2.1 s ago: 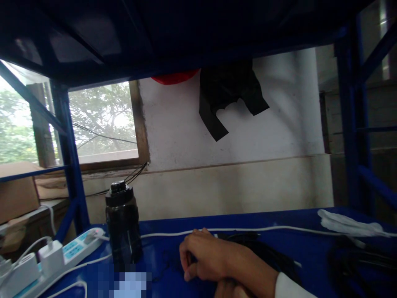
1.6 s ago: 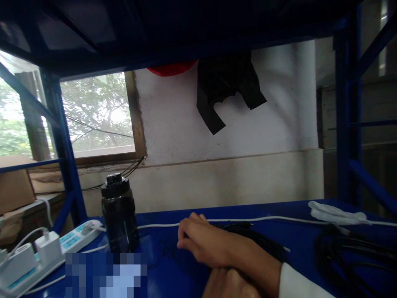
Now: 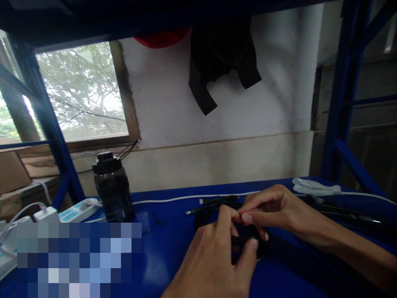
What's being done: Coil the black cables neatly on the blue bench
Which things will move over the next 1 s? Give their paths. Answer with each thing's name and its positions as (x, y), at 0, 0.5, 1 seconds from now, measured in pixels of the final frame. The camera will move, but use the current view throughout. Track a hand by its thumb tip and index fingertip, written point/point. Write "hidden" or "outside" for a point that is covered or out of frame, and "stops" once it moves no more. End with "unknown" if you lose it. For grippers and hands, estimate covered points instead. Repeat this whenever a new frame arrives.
left hand: (253, 245)/(247, 230) (254, 248)/(255, 236) (251, 244)/(253, 236)
right hand: (242, 221)/(236, 218) (244, 226)/(239, 220) (243, 212)/(236, 210)

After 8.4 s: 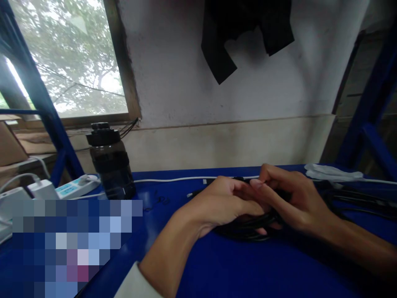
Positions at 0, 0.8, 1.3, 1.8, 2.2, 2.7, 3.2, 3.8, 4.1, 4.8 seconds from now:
coiled black cable: (245, 222) (253, 224) (263, 224) (262, 224) (261, 224) (261, 223) (260, 225) (260, 224) (260, 223) (258, 226)
black twist tie: hidden hidden (273, 178) (282, 174) (285, 174) hidden hidden hidden hidden (270, 188)
left hand: (278, 219)/(275, 211) (300, 209)/(291, 216) (336, 240)/(293, 214) (333, 244)/(289, 213) (322, 242)/(283, 215) (324, 242)/(285, 216) (314, 219)/(290, 220) (306, 209)/(281, 199) (298, 195)/(277, 201) (313, 200)/(282, 206)
right hand: (253, 184)/(267, 200) (257, 177)/(271, 191) (260, 176)/(278, 193) (269, 168)/(275, 195) (270, 170)/(276, 195) (262, 174)/(278, 197) (259, 176)/(278, 198) (262, 173)/(275, 196) (262, 169)/(274, 193) (258, 167)/(274, 188)

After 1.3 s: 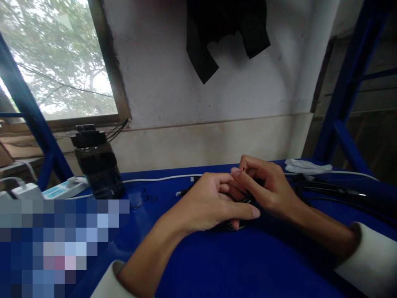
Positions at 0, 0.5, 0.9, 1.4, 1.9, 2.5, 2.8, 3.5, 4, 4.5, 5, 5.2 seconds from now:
black twist tie: (242, 171) (250, 167) (251, 168) hidden hidden hidden hidden (239, 180) (237, 185) hidden hidden hidden
left hand: (279, 219)/(255, 202) (278, 223)/(253, 201) (272, 223)/(248, 204) (272, 222)/(249, 204) (267, 203)/(252, 207) (262, 196)/(248, 189) (257, 185)/(244, 191) (264, 187)/(247, 195) (266, 204)/(241, 192) (259, 212)/(240, 192) (267, 218)/(247, 208) (269, 222)/(244, 213)
right hand: (230, 171)/(246, 184) (238, 162)/(246, 187) (238, 164)/(245, 187) (231, 168)/(247, 188) (229, 170)/(246, 189) (231, 167)/(244, 187) (232, 164)/(244, 185) (228, 162)/(244, 181) (225, 171)/(240, 187) (230, 169)/(240, 187) (226, 175)/(241, 192) (224, 178)/(242, 191)

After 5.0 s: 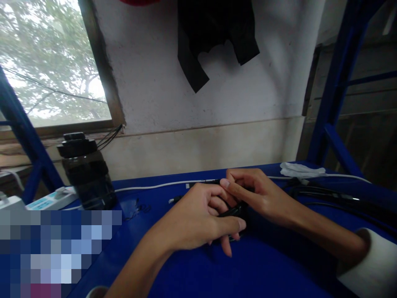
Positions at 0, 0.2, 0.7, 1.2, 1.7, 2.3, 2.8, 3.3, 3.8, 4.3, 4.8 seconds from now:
coiled black cable: (222, 220) (222, 220) (223, 220) (220, 222) (220, 224) (221, 226) stops
black twist tie: hidden hidden hidden hidden hidden (234, 202) (234, 211) (233, 217) (233, 215) (236, 220) (235, 219)
left hand: (261, 230)/(241, 219) (263, 234)/(238, 224) (261, 237)/(221, 232) (251, 208)/(239, 226) (243, 213)/(236, 211) (237, 218)/(231, 210) (243, 224)/(231, 213) (246, 227)/(232, 215) (245, 223)/(232, 214) (249, 226)/(233, 218) (243, 224)/(233, 216)
right hand: (218, 184)/(235, 200) (216, 187)/(236, 199) (216, 190)/(235, 201) (215, 192)/(234, 199) (215, 194)/(232, 200) (220, 213)/(237, 213) (230, 229)/(234, 224) (232, 234)/(234, 229) (232, 233)/(233, 227) (231, 240)/(236, 231) (229, 237)/(236, 231)

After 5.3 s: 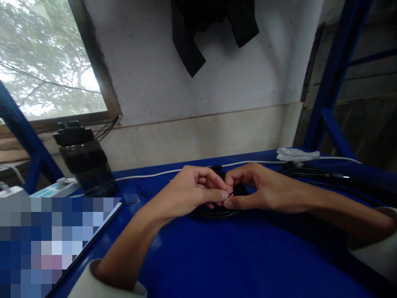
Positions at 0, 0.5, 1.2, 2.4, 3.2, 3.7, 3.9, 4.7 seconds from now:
left hand: (234, 199)/(229, 193) (231, 198)/(227, 193) (226, 199)/(224, 193) (224, 193)/(222, 189) (235, 201)/(224, 200) stops
right hand: (226, 210)/(231, 204) (226, 210)/(232, 205) (225, 211)/(228, 206) (221, 207)/(223, 204) (221, 209)/(225, 203) stops

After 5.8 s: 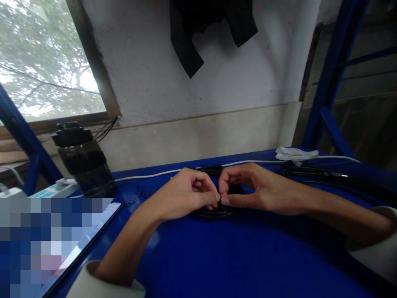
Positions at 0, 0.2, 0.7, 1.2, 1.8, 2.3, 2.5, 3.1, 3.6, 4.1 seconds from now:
left hand: (223, 199)/(219, 201) (222, 200)/(220, 203) (222, 199)/(222, 203) (226, 203)/(223, 202) (237, 208)/(233, 201) (237, 210)/(225, 196) (235, 211)/(225, 198) (228, 203)/(223, 199) (223, 203)/(220, 203) (222, 198)/(220, 197)

